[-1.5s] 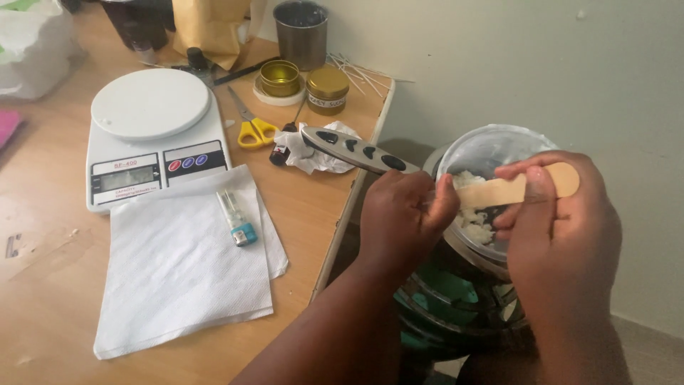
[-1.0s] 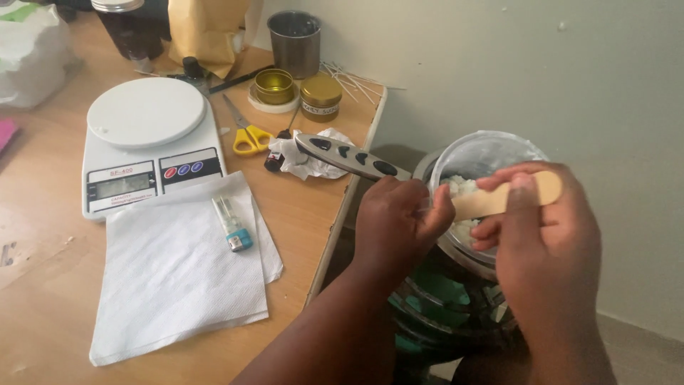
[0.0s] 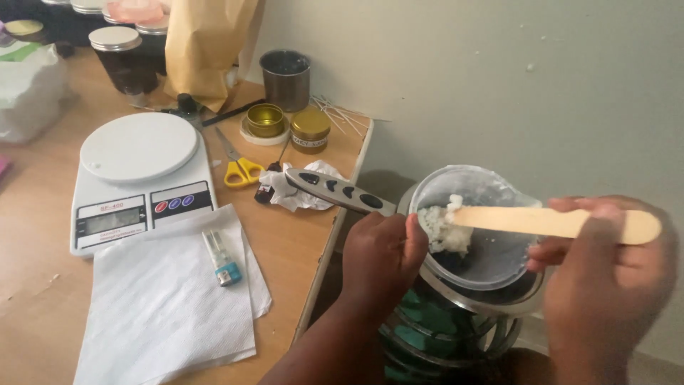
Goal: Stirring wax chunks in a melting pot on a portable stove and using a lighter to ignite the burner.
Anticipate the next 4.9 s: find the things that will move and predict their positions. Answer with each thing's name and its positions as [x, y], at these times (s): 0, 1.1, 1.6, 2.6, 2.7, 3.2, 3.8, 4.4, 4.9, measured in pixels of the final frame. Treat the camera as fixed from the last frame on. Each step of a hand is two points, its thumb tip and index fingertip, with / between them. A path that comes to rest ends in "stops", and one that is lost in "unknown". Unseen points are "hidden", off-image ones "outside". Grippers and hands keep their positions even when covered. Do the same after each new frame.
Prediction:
wooden stirring stick: [550, 222] [508, 226] [500, 231] [490, 226] [489, 235] [504, 225] [491, 219] [508, 239] [527, 221]
right hand: [602, 212]/[585, 210] [509, 208]/[514, 222] [504, 207]/[511, 225] [494, 211]/[499, 222] [493, 217]/[506, 235] [508, 209]/[515, 221] [498, 200]/[505, 211] [503, 225]/[509, 239] [538, 204]/[549, 213]

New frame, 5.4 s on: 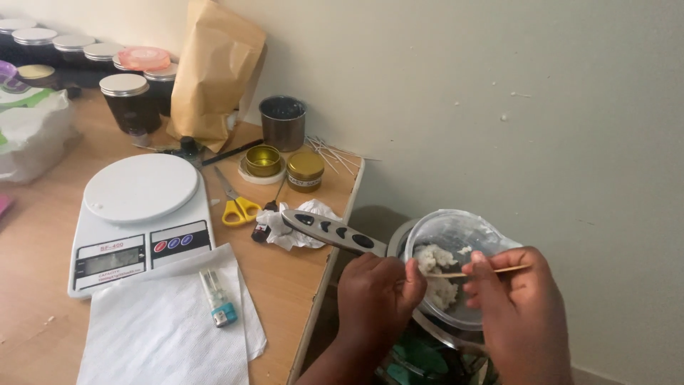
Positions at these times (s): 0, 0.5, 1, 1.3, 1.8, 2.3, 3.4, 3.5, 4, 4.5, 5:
wooden stirring stick: [476, 273] [485, 256] [479, 282] [463, 272] [469, 266] [504, 266] [474, 283] [469, 283] [488, 269] [465, 290] [492, 267]
left hand: [415, 265]/[398, 294] [414, 267]/[402, 293] [416, 267]/[412, 289] [411, 266]/[399, 293] [417, 266]/[400, 292] [417, 269]/[401, 297] [419, 271]/[404, 292] [419, 271]/[407, 291] [419, 271]/[406, 296] [420, 273]/[409, 293] [422, 273]/[406, 300]
right hand: [477, 254]/[485, 268] [514, 249]/[498, 246] [481, 262]/[476, 263] [475, 272]/[461, 261] [484, 252]/[474, 244] [529, 254]/[517, 250] [494, 255]/[463, 265] [486, 256]/[457, 267] [516, 252]/[481, 257] [482, 279]/[452, 287] [510, 250]/[484, 257]

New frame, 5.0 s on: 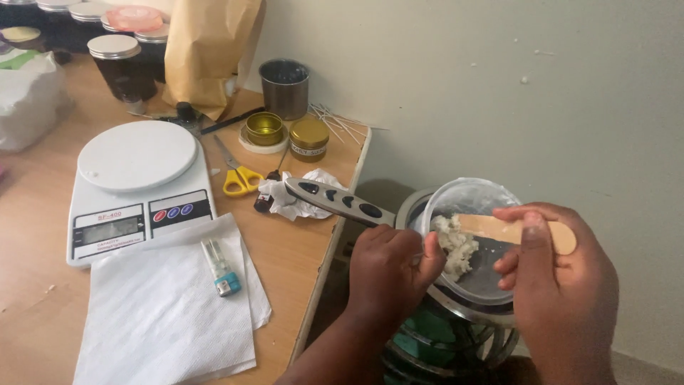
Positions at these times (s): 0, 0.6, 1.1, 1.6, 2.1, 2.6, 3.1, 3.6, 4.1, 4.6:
wooden stirring stick: [513, 232] [531, 253] [480, 253] [489, 253] [492, 254] [491, 255] [488, 255] [489, 255] [494, 257] [507, 253]
right hand: [535, 213]/[504, 222] [568, 225]/[526, 241] [483, 257]/[459, 244] [501, 247]/[473, 246] [500, 244]/[477, 248] [499, 241]/[475, 251] [496, 242]/[473, 249] [496, 243]/[475, 251] [499, 240]/[473, 251] [514, 232]/[490, 242]

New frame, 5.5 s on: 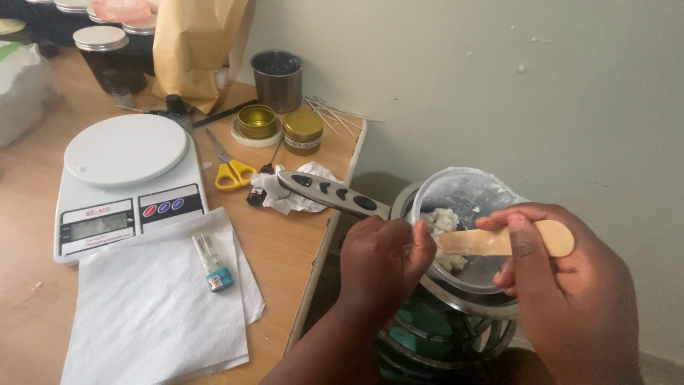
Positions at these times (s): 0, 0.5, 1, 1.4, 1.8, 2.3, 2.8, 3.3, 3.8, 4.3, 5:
wooden stirring stick: [503, 242] [503, 241] [525, 224] [497, 229] [502, 255] [517, 237] [529, 242] [544, 228] [517, 233] [499, 251] [485, 227]
right hand: [518, 216]/[487, 230] [518, 216]/[487, 231] [549, 216]/[541, 215] [515, 213]/[496, 219] [532, 227]/[505, 239] [541, 220]/[513, 229] [560, 219]/[530, 227] [579, 221]/[562, 218] [544, 200]/[524, 219] [509, 224]/[487, 233] [503, 213]/[478, 219]

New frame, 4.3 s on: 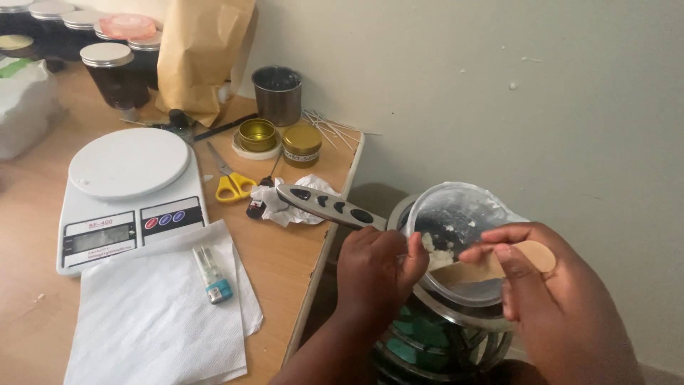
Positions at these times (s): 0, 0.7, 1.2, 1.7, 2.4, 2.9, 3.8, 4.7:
wooden stirring stick: [492, 266] [477, 243] [492, 249] [479, 258] [488, 267] [514, 244] [545, 263] [545, 263]
clear plastic jug of wax: [461, 242] [457, 242] [458, 243] [461, 241] [462, 240] [458, 238] [448, 242] [468, 267]
crumpled white tissue: [289, 204] [289, 204] [289, 204] [289, 204] [289, 204] [289, 204] [283, 201] [301, 185]
left hand: [418, 240]/[400, 270] [417, 239]/[401, 268] [418, 240]/[399, 270] [413, 238]/[399, 269] [415, 240]/[399, 270] [410, 235]/[393, 268] [378, 221]/[377, 218] [211, 196]/[267, 173]
right hand: [501, 240]/[480, 249] [495, 230]/[472, 235] [519, 227]/[487, 240] [485, 239]/[461, 251] [501, 242]/[473, 263] [542, 225]/[515, 232] [270, 256]/[269, 253] [280, 233]/[263, 224]

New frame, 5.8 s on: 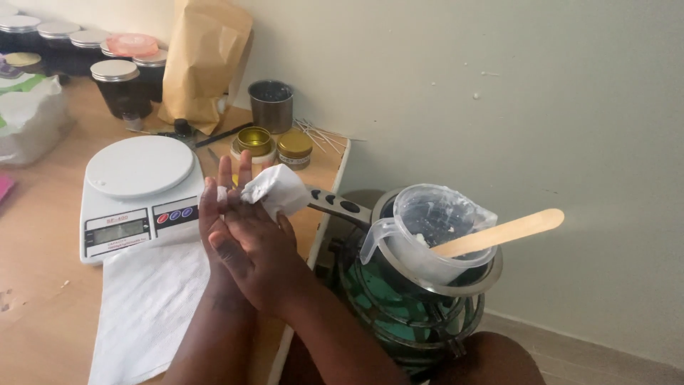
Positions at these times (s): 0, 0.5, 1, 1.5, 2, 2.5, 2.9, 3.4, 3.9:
crumpled white tissue: [267, 189] [227, 208] [260, 179] [231, 221] [247, 203] [171, 238] [114, 265] [59, 286] [59, 286]
flat white paper towels: [147, 308] [147, 308] [147, 308] [147, 308] [147, 308] [121, 311] [62, 307] [43, 318] [43, 318]
black digital probe thermometer: [261, 194] [261, 194] [261, 194] [261, 194] [261, 194] [261, 194] [261, 194] [261, 194] [252, 176]
left hand: [212, 186]/[226, 157] [206, 204]/[237, 192] [194, 190]/[213, 167] [213, 189]/[225, 214] [207, 170]/[242, 196] [216, 230]/[176, 219] [129, 266]/[107, 243] [214, 219]/[203, 195] [232, 213]/[221, 201]
right hand: [211, 235]/[218, 203] [229, 192]/[244, 240] [223, 211]/[223, 190] [227, 225]/[207, 218] [264, 256]/[248, 220] [214, 321]/[217, 288] [182, 344]/[166, 311] [235, 236]/[247, 206] [232, 217]/[243, 181]

